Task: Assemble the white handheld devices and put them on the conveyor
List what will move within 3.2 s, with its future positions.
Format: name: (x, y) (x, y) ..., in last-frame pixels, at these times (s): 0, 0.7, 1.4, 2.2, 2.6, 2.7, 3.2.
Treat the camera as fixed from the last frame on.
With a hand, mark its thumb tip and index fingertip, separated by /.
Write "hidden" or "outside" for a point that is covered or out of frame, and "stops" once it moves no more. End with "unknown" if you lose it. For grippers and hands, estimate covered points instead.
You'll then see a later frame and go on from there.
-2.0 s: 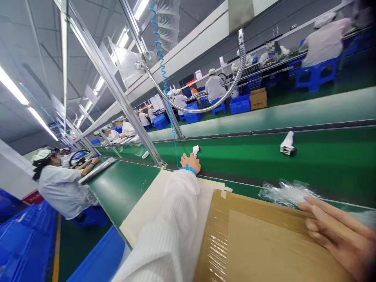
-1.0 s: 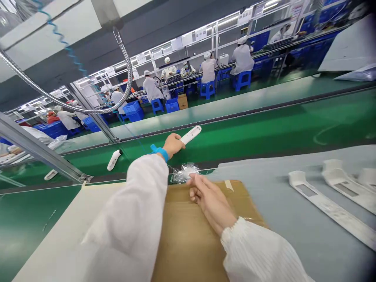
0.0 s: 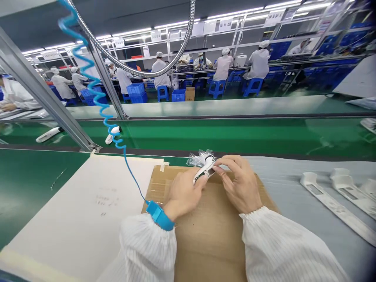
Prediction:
white handheld device: (204, 168) (186, 156) (195, 160) (199, 157) (208, 167) (209, 167) (224, 173)
white plastic cover: (334, 206) (334, 206) (266, 165) (213, 171) hidden hidden hidden
left hand: (205, 177)/(207, 184) (204, 172)/(199, 161) (214, 176)/(207, 166) (198, 164)/(201, 161) (210, 177)/(209, 165) (210, 177)/(207, 166) (223, 184)/(221, 170)
right hand: (217, 165)/(214, 166) (228, 164)/(227, 158) (235, 168)/(236, 155) (217, 169)/(216, 161) (213, 173)/(206, 163) (214, 173)/(206, 163) (242, 155)/(220, 163)

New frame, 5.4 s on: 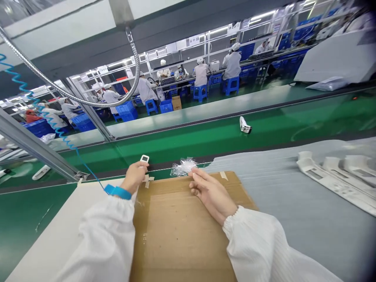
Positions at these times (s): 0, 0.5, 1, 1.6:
white handheld device: (144, 161) (133, 151) stops
left hand: (152, 165)/(150, 166) (154, 159)/(152, 160) (174, 186)/(176, 183) (170, 184)/(172, 181)
right hand: (193, 173)/(192, 170) (193, 173)/(192, 171) (191, 179)/(191, 173) (191, 182)/(191, 174)

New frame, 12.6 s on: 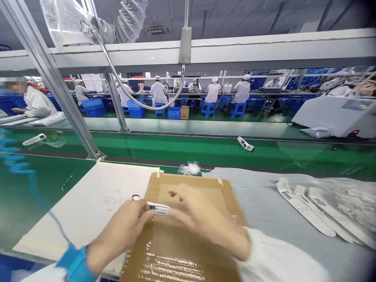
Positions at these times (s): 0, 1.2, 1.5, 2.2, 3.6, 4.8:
white handheld device: (154, 208) (192, 172) (188, 171) (185, 172) (179, 166) (193, 172)
left hand: (153, 208)/(146, 220) (201, 185)/(192, 175) (187, 178)/(191, 183) (182, 178)/(186, 180) (183, 166)/(182, 171) (190, 177)/(190, 170)

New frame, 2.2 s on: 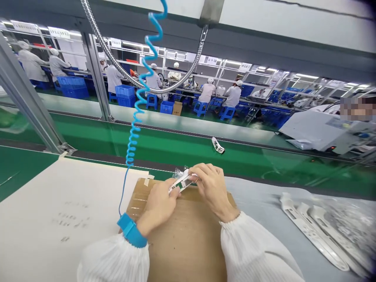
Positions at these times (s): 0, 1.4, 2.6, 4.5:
white handheld device: (182, 181) (176, 175) (193, 183) (131, 140)
left hand: (177, 189)/(182, 191) (182, 176)/(179, 181) (189, 190)/(187, 179) (142, 146)/(139, 142)
right hand: (192, 174)/(189, 176) (293, 198)/(290, 199) (203, 185)/(195, 175) (204, 179)/(195, 180)

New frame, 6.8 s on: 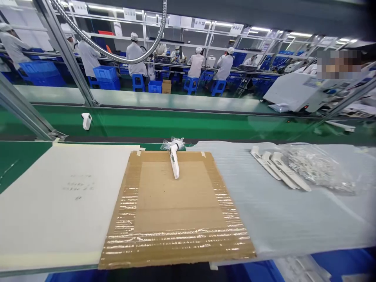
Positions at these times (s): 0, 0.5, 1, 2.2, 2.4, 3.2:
white handheld device: (175, 161) (175, 161) (174, 159) (155, 146) (157, 147) (161, 150)

